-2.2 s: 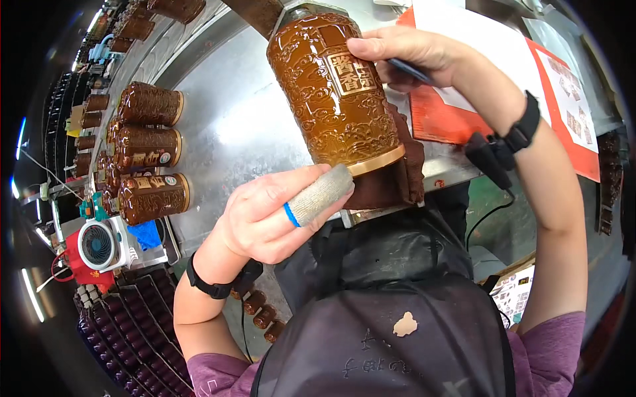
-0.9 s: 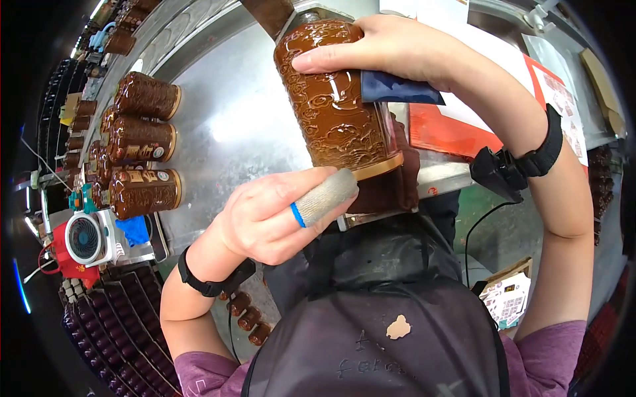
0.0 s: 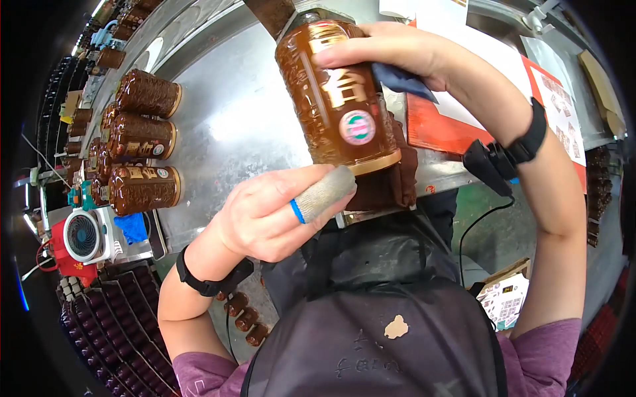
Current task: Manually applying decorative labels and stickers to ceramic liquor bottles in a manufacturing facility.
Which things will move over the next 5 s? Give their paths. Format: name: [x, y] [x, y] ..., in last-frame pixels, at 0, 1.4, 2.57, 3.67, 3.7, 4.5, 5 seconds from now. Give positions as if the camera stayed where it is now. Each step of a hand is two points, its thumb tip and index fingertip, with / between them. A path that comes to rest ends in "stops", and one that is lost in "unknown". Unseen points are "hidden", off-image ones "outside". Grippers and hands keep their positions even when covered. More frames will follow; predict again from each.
brown embossed ceramic bottle: [338, 94] [337, 94] [334, 83] [171, 295] [174, 298] [254, 255] hidden
blue squeegee card: [403, 81] [406, 74] [402, 80] [302, 282] [319, 303] hidden hidden
left hand: [319, 197]/[337, 192] [314, 196]/[330, 192] [379, 184]/[412, 166] [154, 306]/[156, 303] [155, 313]/[156, 310] [251, 260]/[251, 262] [244, 275]/[244, 276]
right hand: [316, 58]/[316, 71] [345, 46]/[343, 68] [315, 64]/[322, 62] [206, 255]/[229, 113] [217, 270]/[239, 115] [518, 13]/[508, 33] unknown

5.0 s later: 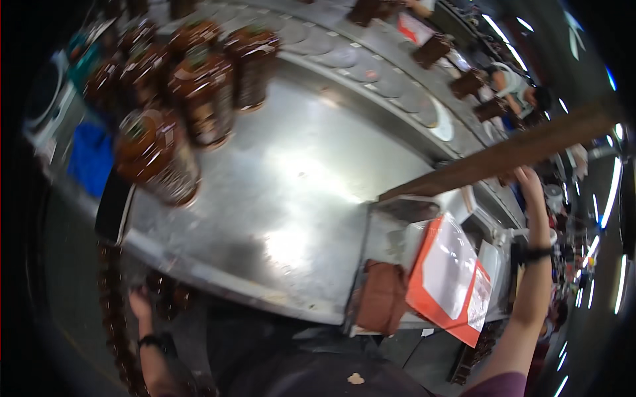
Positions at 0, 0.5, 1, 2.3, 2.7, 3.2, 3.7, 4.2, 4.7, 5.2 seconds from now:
brown embossed ceramic bottle: hidden outside outside outside [269, 6] outside [414, 331] [401, 284] [394, 266] [387, 259]
blue squeegee card: hidden [456, 118] hidden hidden hidden hidden [443, 343] [423, 305] [419, 291] [419, 298]
left hand: [143, 285]/[140, 285] [93, 292]/[92, 285] [233, 252]/[240, 226] outside outside outside [456, 318]/[467, 306] [383, 329]/[415, 267] [378, 305]/[398, 238] [376, 301]/[394, 236]
right hand: [513, 165]/[509, 172] [438, 90]/[439, 82] [444, 136]/[443, 124] [446, 330]/[444, 322] [442, 321]/[439, 312] [461, 300]/[458, 291] [422, 354]/[405, 287] [426, 272]/[392, 269] [422, 253]/[393, 248] [414, 261]/[404, 255]

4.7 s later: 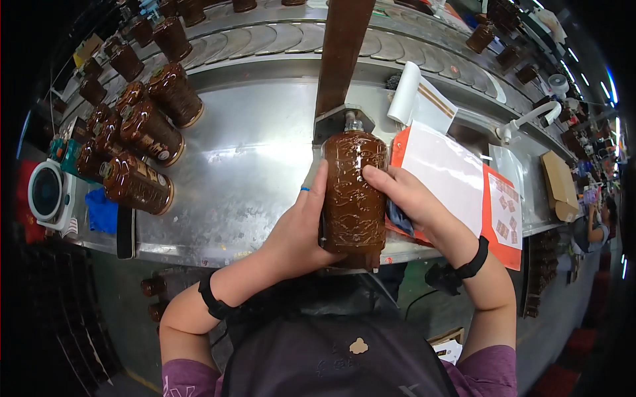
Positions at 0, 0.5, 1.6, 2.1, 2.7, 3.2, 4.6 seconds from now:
brown embossed ceramic bottle: [354, 197] [354, 190] [352, 182] stops
blue squeegee card: [399, 217] [406, 227] [517, 255] [521, 258] [526, 212] [480, 154] [465, 191]
square gold character decal: hidden hidden [509, 240] [511, 241] [521, 194] [461, 141] hidden
left hand: [351, 246]/[320, 160] [351, 243]/[326, 162] [321, 225]/[307, 153] [322, 224]/[309, 152] [325, 233]/[309, 155] [296, 265]/[263, 184] [343, 260]/[349, 234]
right hand: [365, 167]/[353, 178] [364, 180]/[376, 184] [509, 237]/[514, 237] [513, 239]/[516, 243] [519, 186]/[517, 193] [465, 138]/[467, 151] [448, 163]/[449, 168]

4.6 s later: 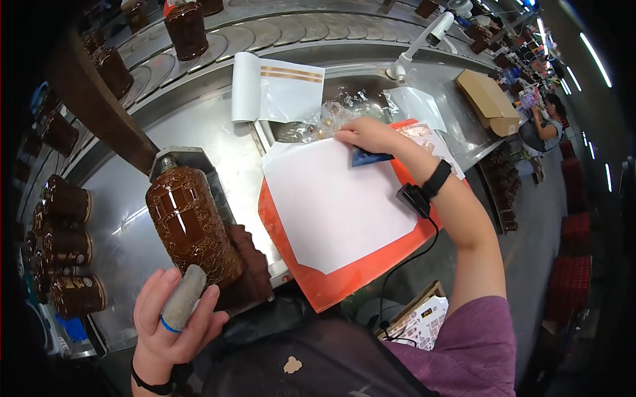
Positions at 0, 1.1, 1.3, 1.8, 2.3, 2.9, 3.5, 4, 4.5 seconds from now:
blue squeegee card: [370, 157] [470, 186] [468, 187] [468, 193] [364, 236] [250, 262] [259, 260] [257, 262] [254, 262]
square gold character decal: hidden [453, 169] [452, 169] [459, 172] [326, 200] [211, 214] [216, 226] [213, 227] [211, 225]
left hand: [219, 313]/[207, 290] [169, 297]/[163, 274] [170, 298]/[159, 274] [160, 295]/[155, 273] [234, 280]/[161, 211] [208, 235]/[162, 187] [205, 239]/[156, 183] [201, 237]/[158, 185] [200, 236]/[157, 184]
right hand: [336, 135]/[343, 138] [454, 169]/[459, 169] [451, 174]/[458, 171] [461, 172]/[465, 173] [335, 197]/[336, 193] [215, 225]/[222, 202] [216, 224]/[226, 176] [214, 226]/[226, 175] [211, 226]/[226, 175]

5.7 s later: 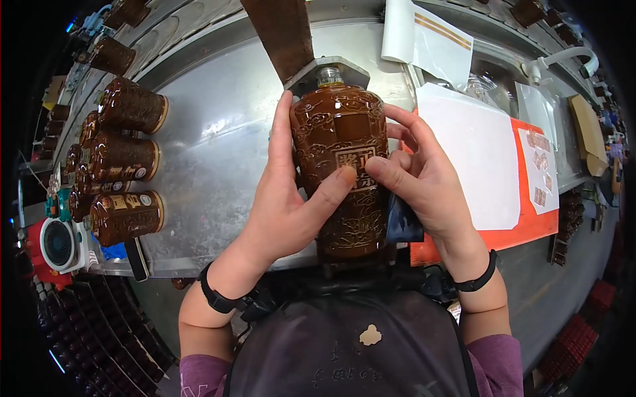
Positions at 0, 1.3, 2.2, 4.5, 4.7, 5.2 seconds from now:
blue squeegee card: [403, 221] [435, 172] [383, 160] [504, 137] [511, 146] [577, 264]
square gold character decal: [356, 168] [353, 166] [366, 167] [338, 164] [341, 157] [337, 157]
blank white backing sheet: [475, 154] [475, 154] [475, 154] [442, 160] [447, 165] [502, 198]
left hand: [349, 173]/[288, 98] [339, 167]/[283, 96] [365, 228]/[283, 109] [332, 232]/[361, 205] [336, 214]/[369, 182] [323, 228]/[338, 187]
right hand: [366, 163]/[379, 112] [423, 111]/[398, 112] [413, 167]/[381, 146] [493, 115]/[493, 109] [505, 121]/[506, 112] [590, 231]/[586, 222]

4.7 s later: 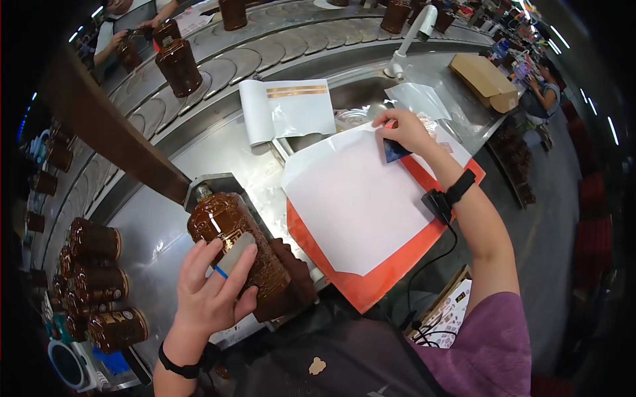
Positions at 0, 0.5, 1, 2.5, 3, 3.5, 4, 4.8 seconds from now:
blue squeegee card: [396, 150] [509, 201] [536, 206] [372, 115] [369, 121] [364, 125] [393, 91] [494, 62]
square gold character decal: [231, 243] [227, 245] [223, 241] [237, 255] [241, 254] [243, 255] [238, 248] [234, 248]
blank white backing sheet: [356, 198] [411, 199] [501, 213] hidden hidden hidden hidden hidden
printed sheet of gold logo decals: [355, 119] [355, 119] [355, 119] [355, 119] [328, 145] [327, 147] [335, 116] [361, 75]
left hand: [247, 283]/[254, 252] [240, 295]/[237, 264] [229, 296]/[228, 262] [275, 305]/[262, 285] [274, 306]/[265, 287] [275, 306]/[267, 288] [270, 300]/[261, 279] [268, 295]/[259, 276]
right hand: [379, 134]/[378, 125] [501, 164]/[494, 160] [542, 192]/[540, 195] [356, 115]/[358, 115] [352, 120]/[349, 122] [349, 132]/[350, 133] [371, 84]/[367, 88] outside

